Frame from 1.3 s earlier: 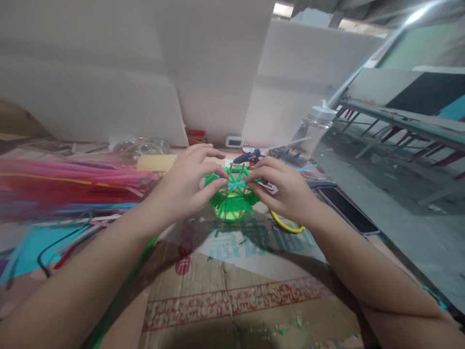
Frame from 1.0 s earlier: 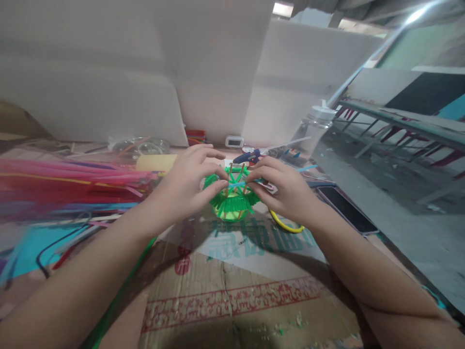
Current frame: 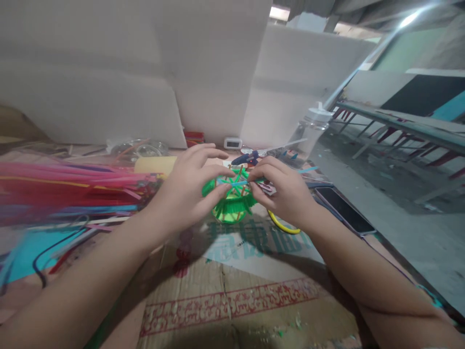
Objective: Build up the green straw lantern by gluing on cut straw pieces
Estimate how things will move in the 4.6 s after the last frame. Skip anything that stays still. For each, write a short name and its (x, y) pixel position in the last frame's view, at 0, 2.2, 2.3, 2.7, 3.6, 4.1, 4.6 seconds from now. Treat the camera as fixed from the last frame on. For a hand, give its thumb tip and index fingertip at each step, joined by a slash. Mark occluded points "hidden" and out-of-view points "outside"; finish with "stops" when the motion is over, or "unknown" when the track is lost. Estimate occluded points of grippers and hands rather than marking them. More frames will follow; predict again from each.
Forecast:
scissors with yellow and red handles: (280, 220) (299, 213) (292, 219) (274, 224) (286, 212) (280, 205) (278, 207)
light blue straw piece: hidden (252, 143) (263, 157) (258, 177) (248, 180) (212, 157) (206, 155)
left hand: (230, 184)/(236, 178) (222, 156)/(219, 167) (229, 162)/(224, 171) (241, 180)/(234, 191) (241, 183)/(237, 191) (217, 165)/(215, 172) (209, 162)/(206, 164)
right hand: (251, 183)/(249, 186) (283, 221)/(286, 197) (274, 231)/(277, 203) (269, 239)/(251, 207) (265, 218)/(267, 200) (273, 206)/(272, 194) (272, 176)/(272, 169)

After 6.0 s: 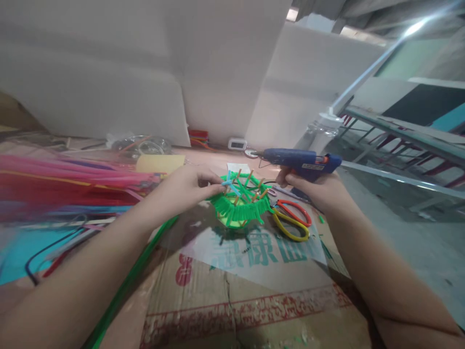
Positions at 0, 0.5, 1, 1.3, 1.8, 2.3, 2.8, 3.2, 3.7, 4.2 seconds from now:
dark blue hot glue gun: (299, 163) (315, 175) (298, 184) (295, 185) (292, 186) (289, 186) (289, 187) (307, 159) (256, 156) (255, 161)
light blue straw piece: (227, 182) (228, 182) (232, 181) (233, 181) (234, 183) (235, 184) (234, 184) (233, 178) (234, 175) (235, 179)
left hand: (227, 189)/(225, 195) (225, 187)/(223, 193) (227, 178)/(225, 182) (230, 181)/(229, 181) (230, 182)/(229, 184) (230, 182)/(229, 185) (230, 182)/(228, 185) (227, 179)/(229, 182) (225, 174)/(225, 176) (227, 177)/(224, 181)
right hand: (282, 176)/(282, 175) (288, 189)/(285, 191) (280, 199)/(281, 196) (280, 197)/(280, 197) (277, 198)/(278, 196) (275, 199)/(276, 196) (276, 201)/(281, 196) (295, 169)/(288, 182) (254, 164)/(254, 165) (272, 170)/(272, 168)

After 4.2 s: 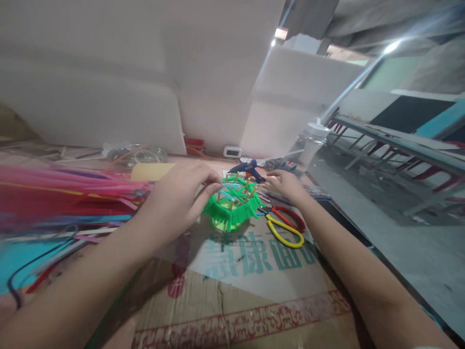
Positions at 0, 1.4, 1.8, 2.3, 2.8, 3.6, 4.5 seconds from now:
light blue straw piece: (227, 186) (230, 189) (235, 200) (235, 200) (236, 200) (236, 199) (233, 197)
left hand: (219, 185)/(216, 189) (232, 205)/(235, 185) (237, 205)/(236, 197) (236, 205)/(235, 198) (236, 205)/(235, 198) (237, 205)/(233, 199) (225, 198)/(231, 194)
right hand: (266, 177)/(266, 175) (258, 192)/(251, 194) (247, 199)/(243, 201) (246, 198)/(240, 201) (246, 202)/(242, 192) (241, 204)/(237, 194) (246, 199)/(242, 199)

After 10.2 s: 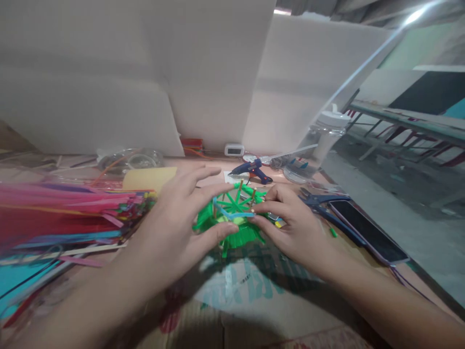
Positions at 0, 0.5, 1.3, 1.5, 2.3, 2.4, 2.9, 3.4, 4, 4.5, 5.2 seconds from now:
green straw lantern: (230, 216) (243, 219) stops
dark blue hot glue gun: (251, 170) (251, 170) (251, 170) (251, 170) (251, 170) (251, 170) (253, 166) (314, 175) (329, 208) (318, 212) (314, 211)
light blue straw piece: (242, 215) (246, 218) (248, 212) (248, 212) (250, 214) (251, 216) (248, 215) stops
left hand: (231, 222)/(235, 187) (248, 218)/(250, 203) (240, 214)/(243, 213) (240, 213)/(241, 211) (244, 219)/(244, 209) (245, 219)/(244, 209) (235, 211)/(240, 205) (246, 221)/(245, 209) (241, 216)/(243, 213) (238, 213)/(239, 212) (237, 212)/(238, 210)
right hand: (252, 214)/(251, 214) (251, 217)/(250, 218) (249, 219)/(248, 218) (248, 219)/(248, 218) (280, 177)/(282, 184) (271, 181)/(271, 175) (251, 175)/(254, 177) (291, 188)/(288, 184) (320, 224)/(302, 222) (304, 226)/(312, 230) (298, 223)/(294, 217)

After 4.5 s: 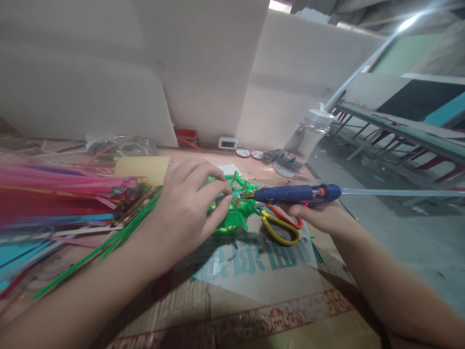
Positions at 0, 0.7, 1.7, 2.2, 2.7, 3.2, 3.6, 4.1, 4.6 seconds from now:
dark blue hot glue gun: (295, 195) (292, 195) (304, 180) (249, 161) (241, 162) stops
right hand: (283, 208)/(292, 213) (280, 207)/(278, 204) (290, 191)/(283, 202) (246, 168)/(247, 167) (247, 170)/(250, 162) (248, 205)/(241, 203) (238, 203)/(230, 204) stops

